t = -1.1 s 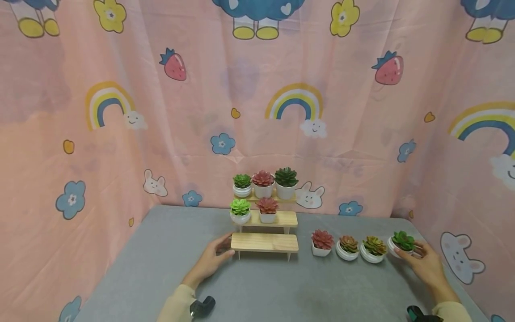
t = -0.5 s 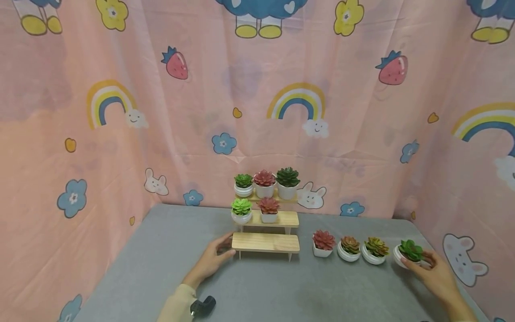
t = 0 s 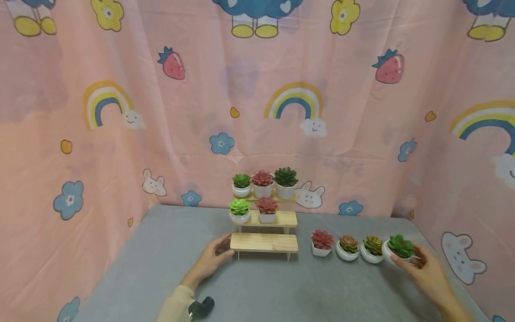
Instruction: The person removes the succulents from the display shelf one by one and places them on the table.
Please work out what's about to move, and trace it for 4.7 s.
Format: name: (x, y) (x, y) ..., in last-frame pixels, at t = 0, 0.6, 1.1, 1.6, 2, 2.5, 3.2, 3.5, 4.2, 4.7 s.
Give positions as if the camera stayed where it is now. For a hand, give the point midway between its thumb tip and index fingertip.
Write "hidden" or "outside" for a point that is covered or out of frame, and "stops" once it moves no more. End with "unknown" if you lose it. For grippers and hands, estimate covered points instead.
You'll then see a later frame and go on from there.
small green succulent in round white pot: (398, 250) (362, 249) (335, 257) (326, 267) (327, 271) stops
right hand: (404, 246) (368, 246) (341, 253) (331, 263) (332, 268) (335, 260) (316, 232) (301, 220) (279, 206) (277, 209)

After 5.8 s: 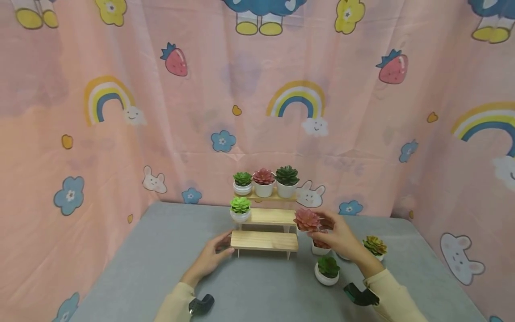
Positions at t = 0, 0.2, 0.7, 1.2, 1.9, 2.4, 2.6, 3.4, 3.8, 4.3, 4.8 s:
red succulent in square white pot: (307, 223) (316, 227) (340, 238) (352, 249) (358, 268) stops
right hand: (314, 221) (323, 225) (345, 235) (358, 247) (364, 266) unknown

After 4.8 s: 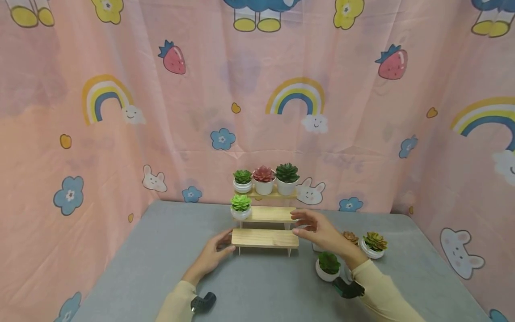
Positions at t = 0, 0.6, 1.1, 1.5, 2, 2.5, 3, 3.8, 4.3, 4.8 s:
lime-green succulent in round white pot: (241, 207) (241, 207) (241, 206) (241, 207) (240, 206) (249, 206) (269, 212) (306, 227) (337, 236) (360, 243)
right hand: (299, 219) (266, 209) (253, 204) (250, 205) (248, 206) (256, 205) (274, 211) (311, 224) (342, 232) (364, 238)

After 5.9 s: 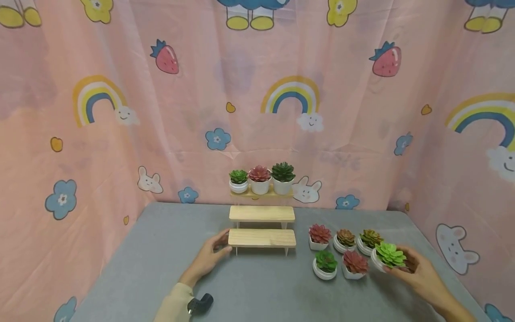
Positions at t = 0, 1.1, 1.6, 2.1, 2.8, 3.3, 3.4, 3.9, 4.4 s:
lime-green succulent in round white pot: (388, 258) (384, 268) stops
large dark green succulent in tall white pot: (282, 177) (282, 177) (282, 177) (282, 177) (282, 177) (282, 177) (282, 177) (283, 178) (293, 179)
right hand: (392, 254) (390, 265) (394, 256) (375, 234) (323, 202) (298, 181) (295, 179) (293, 177) (304, 178)

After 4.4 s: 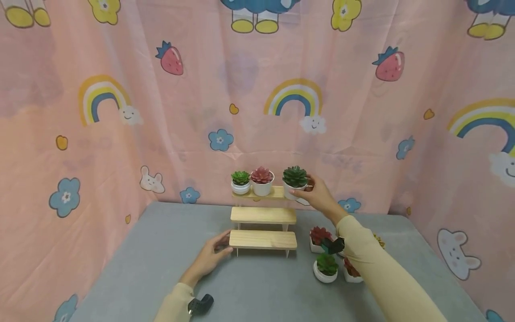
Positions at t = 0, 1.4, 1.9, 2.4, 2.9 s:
large dark green succulent in tall white pot: (295, 182) (344, 221) (361, 240) (385, 257) (404, 275)
right hand: (305, 180) (355, 218) (373, 237) (397, 251) (412, 268)

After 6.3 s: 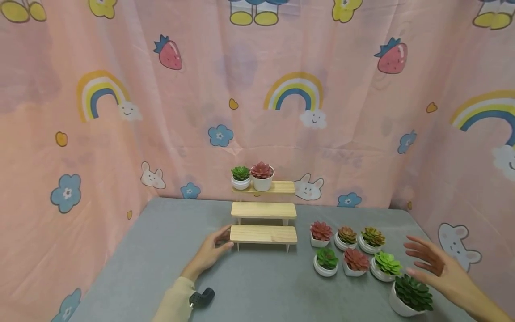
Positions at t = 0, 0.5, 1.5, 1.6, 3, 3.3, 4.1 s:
right hand: (408, 247) (391, 234) (351, 217) (348, 216) (290, 185) (280, 177) (270, 170)

